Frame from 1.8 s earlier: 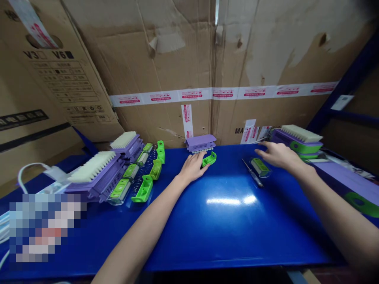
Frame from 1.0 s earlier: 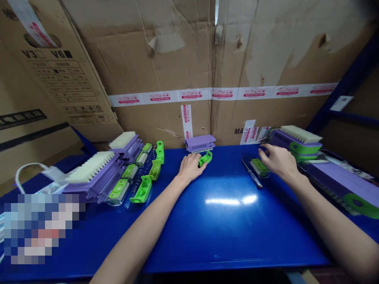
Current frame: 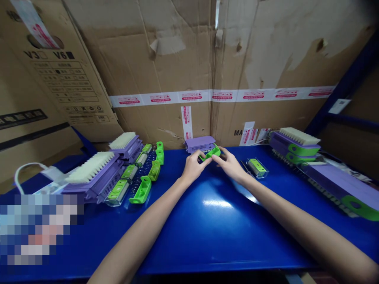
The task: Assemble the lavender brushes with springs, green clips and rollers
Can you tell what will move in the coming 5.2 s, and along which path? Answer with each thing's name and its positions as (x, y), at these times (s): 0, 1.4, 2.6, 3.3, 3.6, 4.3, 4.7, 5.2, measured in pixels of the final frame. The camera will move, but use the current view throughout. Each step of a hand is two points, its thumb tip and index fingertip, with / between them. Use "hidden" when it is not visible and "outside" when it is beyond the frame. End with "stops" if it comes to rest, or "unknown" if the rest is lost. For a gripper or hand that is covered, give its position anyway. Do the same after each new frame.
lavender brush body: (200, 144) (201, 152) (201, 161) (201, 161) (201, 161) (205, 155) (206, 156) (203, 152)
green end cap clip: (212, 153) (218, 156) (216, 161) (214, 160) (213, 157) (215, 162) (216, 162) (214, 155)
cream and green roller: (256, 168) (256, 168) (256, 168) (256, 168) (256, 168) (256, 168) (256, 168) (260, 158)
left hand: (210, 158)/(205, 159) (199, 159)/(197, 151) (209, 167)/(207, 150) (210, 167)/(208, 152) (209, 167)/(207, 152) (211, 165)/(201, 151) (210, 163)/(201, 152) (205, 157)/(200, 150)
right hand: (213, 155)/(215, 146) (218, 151)/(218, 153) (217, 159)/(214, 150) (213, 159)/(214, 147) (213, 158)/(214, 147) (219, 152)/(219, 148) (219, 152)/(218, 147) (244, 156)/(251, 152)

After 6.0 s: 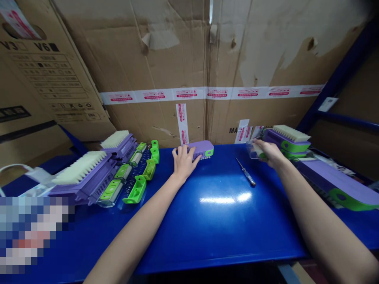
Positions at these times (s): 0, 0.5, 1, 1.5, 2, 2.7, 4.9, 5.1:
clear plastic cover: (253, 151) (245, 157) stops
cream and green roller: (259, 150) (256, 153) (259, 152) (257, 161) stops
flat green plate: (261, 155) hidden hidden hidden (256, 139) (210, 163) (203, 163) (203, 162)
metal coil spring: hidden hidden hidden hidden hidden hidden (266, 149) (262, 135)
left hand: (200, 155)/(195, 148) (200, 155)/(194, 148) (198, 155)/(194, 144) (195, 155)/(194, 147) (194, 155)/(194, 146) (195, 154)/(194, 146) (204, 165)/(203, 161) (203, 164)/(202, 161)
right hand: (253, 140)/(252, 145) (252, 145)/(252, 151) (257, 145)/(261, 147) (252, 151)/(257, 154) (258, 144)/(257, 136) (212, 163)/(205, 156) (263, 150)/(266, 144) (258, 139)/(264, 130)

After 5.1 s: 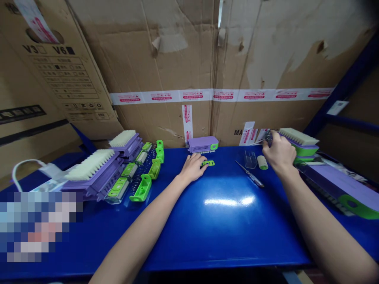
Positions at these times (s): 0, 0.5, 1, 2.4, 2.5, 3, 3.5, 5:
metal coil spring: (268, 138) (228, 173) (227, 153) (230, 157) (228, 157) (225, 162) (222, 168) (221, 162)
left hand: (207, 165)/(206, 162) (211, 166)/(212, 155) (210, 163)/(207, 160) (210, 157)/(208, 160) (210, 157)/(207, 161) (209, 159)/(209, 161) (209, 161)/(208, 160) (210, 163)/(208, 151)
right hand: (264, 142)/(270, 132) (214, 161)/(211, 159) (212, 162)/(209, 153) (211, 160)/(212, 155) (209, 162)/(210, 157) (208, 163)/(209, 159) (210, 164)/(207, 161) (212, 163)/(211, 159)

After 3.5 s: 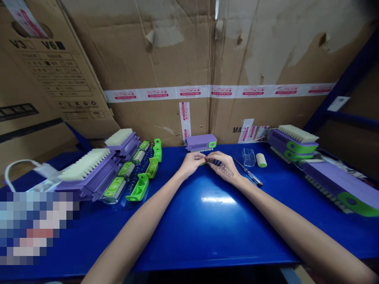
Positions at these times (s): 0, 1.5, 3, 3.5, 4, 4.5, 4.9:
flat green plate: (205, 162) (207, 154) (206, 156) (206, 158) stops
metal coil spring: (220, 166) (219, 160) (218, 160) (218, 159) stops
left hand: (207, 160)/(206, 158) (208, 161)/(206, 149) (207, 161)/(207, 148) (207, 161)/(206, 148) (208, 163)/(210, 150) (208, 162)/(211, 151) (207, 162)/(208, 152)

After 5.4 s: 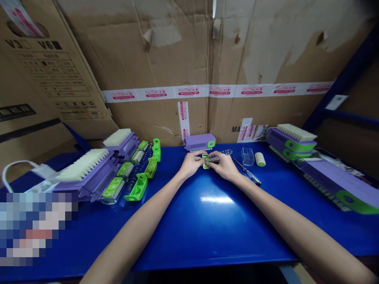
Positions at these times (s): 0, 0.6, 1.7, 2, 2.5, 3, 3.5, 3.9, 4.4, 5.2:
lavender brush body: (200, 141) (200, 141) (200, 141) (200, 141) (200, 141) (200, 141) (200, 141) (200, 142) (204, 143) (207, 148)
flat green plate: (205, 161) (207, 162) (206, 162) (206, 162) (207, 161) (205, 158) (173, 147) hidden hidden hidden
metal coil spring: (220, 155) (218, 156) (215, 159) (212, 163) (212, 154) (208, 148) (181, 138) (180, 145) (183, 144) (188, 151)
left hand: (206, 160)/(208, 152) (209, 163)/(209, 153) (207, 164)/(211, 152) (209, 162)/(211, 150) (209, 167)/(210, 151) (209, 162)/(207, 150) (175, 148)/(174, 141) (173, 151)/(170, 150) (173, 153)/(170, 152) (184, 154)/(183, 143)
right hand: (207, 162)/(206, 160) (208, 163)/(205, 160) (210, 162)/(205, 158) (208, 161)/(205, 158) (208, 162)/(205, 157) (209, 160)/(206, 152) (212, 159)/(207, 152) (213, 152)/(209, 142) (212, 147)/(208, 140) (216, 154)/(211, 145)

